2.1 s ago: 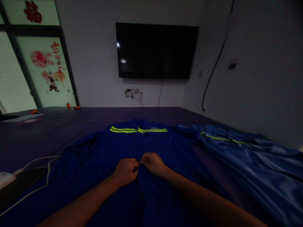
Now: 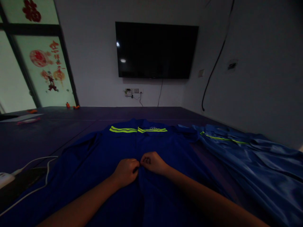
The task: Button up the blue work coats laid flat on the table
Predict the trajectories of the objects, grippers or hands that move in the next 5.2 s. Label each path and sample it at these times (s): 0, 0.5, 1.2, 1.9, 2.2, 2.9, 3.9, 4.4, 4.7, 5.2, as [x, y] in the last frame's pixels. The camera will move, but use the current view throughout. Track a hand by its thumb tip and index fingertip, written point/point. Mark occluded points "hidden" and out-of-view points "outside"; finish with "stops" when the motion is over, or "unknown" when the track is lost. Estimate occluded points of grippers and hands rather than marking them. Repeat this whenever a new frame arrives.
left hand: [137, 170]/[137, 173] [136, 168]/[138, 170] [137, 168]/[142, 167] [136, 168]/[141, 167] [135, 168]/[140, 167] [135, 167]/[139, 166] [135, 167]/[137, 168] [135, 167]/[138, 169] [136, 168]/[138, 171] [136, 169]/[137, 172]

